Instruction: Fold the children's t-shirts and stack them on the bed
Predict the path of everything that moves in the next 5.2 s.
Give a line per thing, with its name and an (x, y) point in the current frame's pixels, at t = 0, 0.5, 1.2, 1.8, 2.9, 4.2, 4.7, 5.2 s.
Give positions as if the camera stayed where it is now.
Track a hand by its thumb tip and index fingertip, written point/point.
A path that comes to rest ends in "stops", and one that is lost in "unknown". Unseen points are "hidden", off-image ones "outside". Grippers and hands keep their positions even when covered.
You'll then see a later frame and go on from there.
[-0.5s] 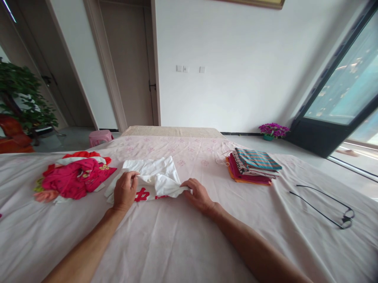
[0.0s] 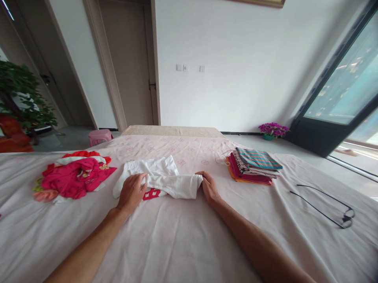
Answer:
white children's t-shirt with CHINA print: (157, 178) (157, 178) (157, 175) (155, 176) (162, 180) (181, 172) (177, 163) (170, 177)
left hand: (145, 183)/(148, 177) (144, 186)/(148, 181) (162, 187)/(162, 186) (172, 197)/(176, 191) (141, 187)/(147, 179) (138, 167)/(139, 166) (102, 125)/(101, 123) (141, 145)/(136, 138)
right hand: (201, 180)/(197, 177) (202, 179)/(198, 175) (193, 183)/(189, 175) (181, 195)/(176, 192) (191, 184)/(190, 182) (216, 158)/(217, 159) (255, 136)/(257, 139) (213, 146)/(212, 141)

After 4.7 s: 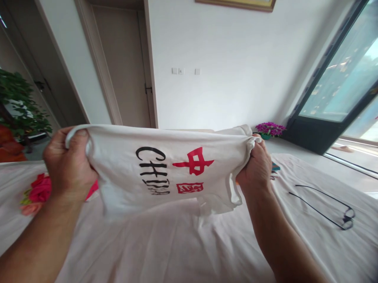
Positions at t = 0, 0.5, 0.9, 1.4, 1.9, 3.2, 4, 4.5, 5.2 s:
white children's t-shirt with CHINA print: (168, 171) (165, 183) (165, 184) (166, 187) (164, 171) (161, 186) (162, 185) (161, 186) (160, 195)
left hand: (88, 134)/(88, 131) (135, 151)/(130, 144) (137, 212)/(137, 207) unknown
right hand: (249, 140)/(251, 143) (209, 149)/(208, 144) (223, 201)/(211, 196) (216, 191)/(215, 193) (207, 143)/(204, 143) (221, 198)/(215, 202) (208, 183)/(205, 175) (215, 206)/(205, 202) (222, 206)/(212, 209)

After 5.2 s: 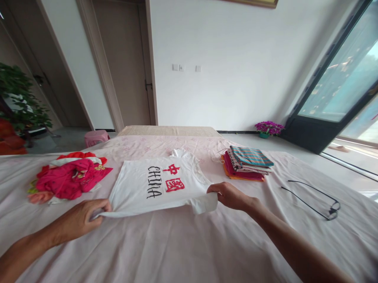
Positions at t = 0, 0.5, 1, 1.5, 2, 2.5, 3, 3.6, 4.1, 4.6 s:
white children's t-shirt with CHINA print: (159, 186) (159, 176) (160, 177) (160, 181) (160, 181) (160, 181) (163, 185) (167, 186) (159, 181) (164, 182)
left hand: (99, 216)/(104, 215) (124, 176)/(122, 179) (117, 186)/(120, 177) (120, 191)/(126, 183) (150, 194)/(154, 183) (141, 195)/(139, 182) (169, 173)/(169, 173) (174, 168)/(176, 167) (186, 181)/(188, 173) (161, 182)/(162, 172)
right hand: (217, 196)/(207, 199) (198, 163)/(198, 162) (205, 176)/(204, 169) (206, 175)/(203, 171) (183, 177)/(181, 167) (188, 175)/(188, 167) (188, 175)/(188, 167) (188, 175)/(189, 167) (189, 175)/(190, 166) (192, 174)/(194, 166)

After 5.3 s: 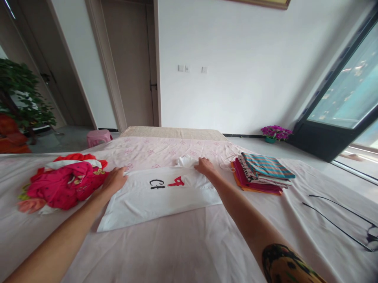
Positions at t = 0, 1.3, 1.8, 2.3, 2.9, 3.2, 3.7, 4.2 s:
white children's t-shirt with CHINA print: (161, 194) (164, 198) (165, 199) (165, 200) (171, 200) (174, 198) (174, 199) (164, 199)
left hand: (125, 175)/(126, 168) (113, 207)/(122, 204) (112, 205)/(118, 204) (107, 206)/(118, 206) (166, 193)/(171, 186) (170, 200)/(174, 187) (170, 202)/(173, 188) (142, 209)/(144, 192)
right hand: (197, 166)/(198, 163) (207, 180)/(206, 167) (212, 191)/(207, 188) (221, 195)/(213, 196) (194, 187)/(190, 179) (196, 188)/(199, 175) (186, 188)/(188, 174) (182, 196)/(183, 179)

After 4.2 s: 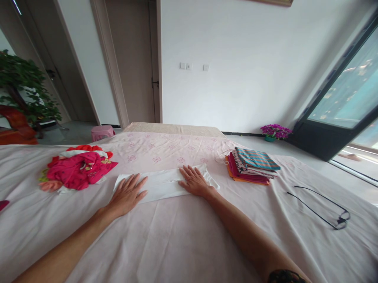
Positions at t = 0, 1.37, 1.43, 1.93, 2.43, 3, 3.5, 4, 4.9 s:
white children's t-shirt with CHINA print: (164, 185) (162, 184) (162, 184) (172, 183) (183, 183) (177, 184) (177, 182) (163, 183) (164, 183)
left hand: (144, 192)/(146, 179) (128, 177)/(125, 178) (129, 175)/(127, 176) (164, 169)/(161, 169) (181, 174)/(179, 175) (168, 187)/(167, 175) (165, 176)/(162, 174) (139, 178)/(138, 170) (144, 177)/(141, 168)
right hand: (179, 182)/(180, 169) (179, 186)/(177, 172) (179, 188)/(175, 175) (179, 188)/(176, 174) (188, 176)/(184, 165) (181, 186)/(177, 173) (184, 179)/(180, 170) (198, 171)/(194, 167) (190, 175)/(187, 168)

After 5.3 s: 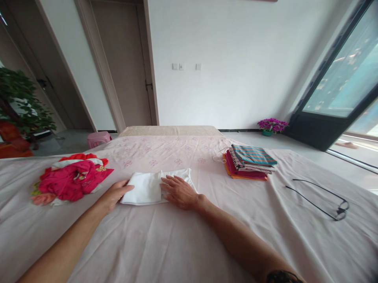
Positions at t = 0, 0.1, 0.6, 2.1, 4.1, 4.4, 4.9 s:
white children's t-shirt with CHINA print: (155, 187) (155, 186) (166, 183) (187, 184) (180, 183) (220, 154) (252, 151)
left hand: (138, 187)/(138, 182) (138, 184)/(139, 179) (165, 170)/(162, 163) (186, 187)/(182, 174) (162, 190)/(161, 177) (162, 190)/(160, 179) (163, 191)/(163, 183)
right hand: (165, 197)/(160, 186) (165, 198)/(160, 188) (171, 192)/(166, 186) (189, 172)/(187, 161) (188, 178)/(188, 176) (225, 147)/(225, 146) (260, 146)/(261, 147)

